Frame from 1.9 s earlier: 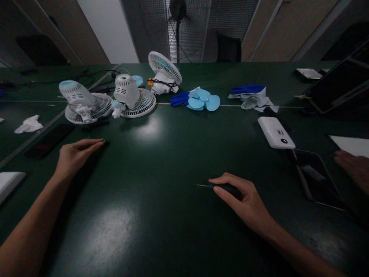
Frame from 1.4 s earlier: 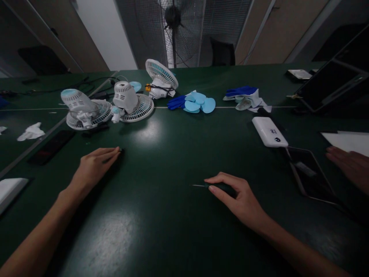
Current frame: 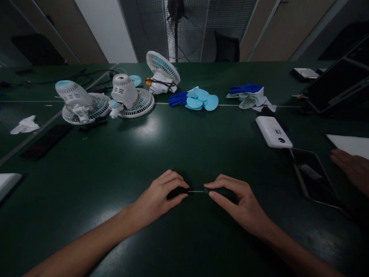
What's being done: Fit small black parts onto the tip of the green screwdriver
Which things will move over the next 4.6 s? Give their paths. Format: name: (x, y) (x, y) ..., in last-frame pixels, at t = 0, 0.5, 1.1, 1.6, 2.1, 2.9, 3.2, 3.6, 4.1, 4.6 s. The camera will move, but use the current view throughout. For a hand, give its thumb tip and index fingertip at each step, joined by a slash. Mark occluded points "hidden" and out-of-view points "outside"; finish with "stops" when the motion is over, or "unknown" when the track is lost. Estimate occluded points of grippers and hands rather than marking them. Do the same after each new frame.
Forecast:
small black plastic part: (179, 192) (109, 145) (102, 146) (102, 146) (102, 146) (104, 145) stops
left hand: (185, 198)/(190, 191) (111, 150)/(110, 144) (94, 154)/(91, 151) (85, 152)/(84, 148) unknown

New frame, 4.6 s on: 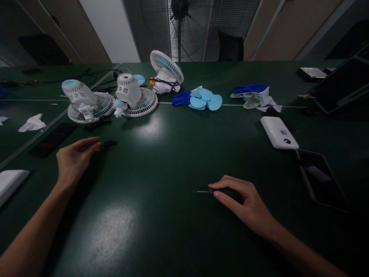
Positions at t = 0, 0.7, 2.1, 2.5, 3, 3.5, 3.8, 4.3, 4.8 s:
small black plastic part: (110, 143) (111, 143) (182, 196) (181, 195) (184, 195) (175, 195) (99, 145) stops
tiny green circuit board: hidden hidden (189, 194) (189, 193) (194, 226) hidden hidden hidden hidden
left hand: (101, 145)/(98, 139) (109, 146)/(106, 141) (188, 200)/(194, 192) (187, 199)/(192, 193) (186, 199)/(192, 193) (160, 202)/(172, 197) (102, 151)/(102, 141) (88, 147)/(89, 143) (91, 146)/(88, 141)

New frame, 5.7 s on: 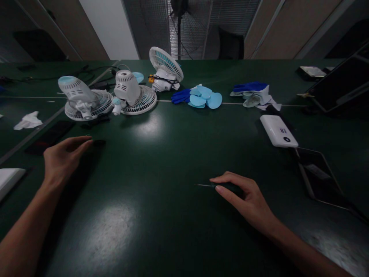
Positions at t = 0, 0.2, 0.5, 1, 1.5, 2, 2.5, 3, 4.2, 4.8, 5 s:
small black plastic part: (99, 143) (99, 143) (99, 143) (101, 142) (100, 142) (134, 155) (191, 185) (183, 186) hidden (108, 140) (108, 141)
left hand: (93, 145)/(89, 138) (98, 144)/(96, 139) (100, 145)/(98, 139) (99, 146)/(96, 140) (99, 145)/(94, 141) (134, 155)/(132, 153) (184, 192)/(193, 186) (184, 191)/(193, 181) (181, 232)/(200, 231) (107, 145)/(106, 133) (102, 147)/(106, 131)

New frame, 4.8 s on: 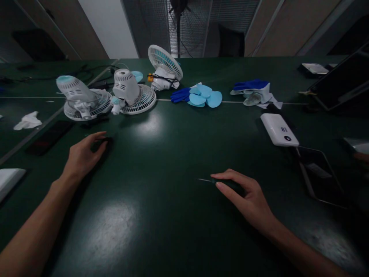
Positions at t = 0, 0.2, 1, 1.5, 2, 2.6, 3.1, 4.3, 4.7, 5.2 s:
left hand: (106, 145)/(105, 133) (101, 147)/(105, 131) (95, 141)/(97, 135) (98, 142)/(95, 134) (99, 143)/(95, 136) (100, 143)/(96, 136) (100, 142)/(97, 135) (107, 142)/(105, 137) (109, 141)/(105, 138) (114, 144)/(112, 141)

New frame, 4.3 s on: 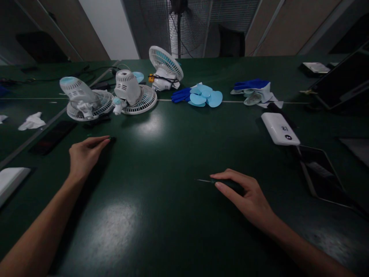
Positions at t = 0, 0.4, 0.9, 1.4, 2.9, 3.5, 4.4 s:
small black plastic part: (111, 139) (111, 140) (115, 143) (192, 186) (183, 187) (180, 185) (71, 152)
left hand: (110, 142)/(107, 137) (111, 141)/(107, 137) (116, 144)/(114, 140) (184, 196)/(195, 187) (184, 191)/(190, 186) (176, 189)/(183, 183) unknown

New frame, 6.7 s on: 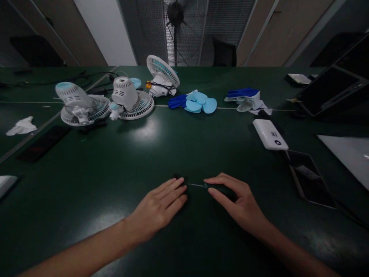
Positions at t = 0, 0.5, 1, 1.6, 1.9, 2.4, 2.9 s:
small black plastic part: (180, 178) (180, 180) (182, 176) (181, 177) (177, 181) (178, 182) (177, 186)
tiny green circuit board: hidden hidden (178, 177) (181, 180) (182, 183) (182, 185) hidden
left hand: (176, 204)/(185, 197) (175, 198)/(184, 195) (175, 181)/(180, 175) (179, 182)/(184, 178) (181, 187)/(186, 181) (181, 188)/(187, 183) (183, 192)/(188, 185)

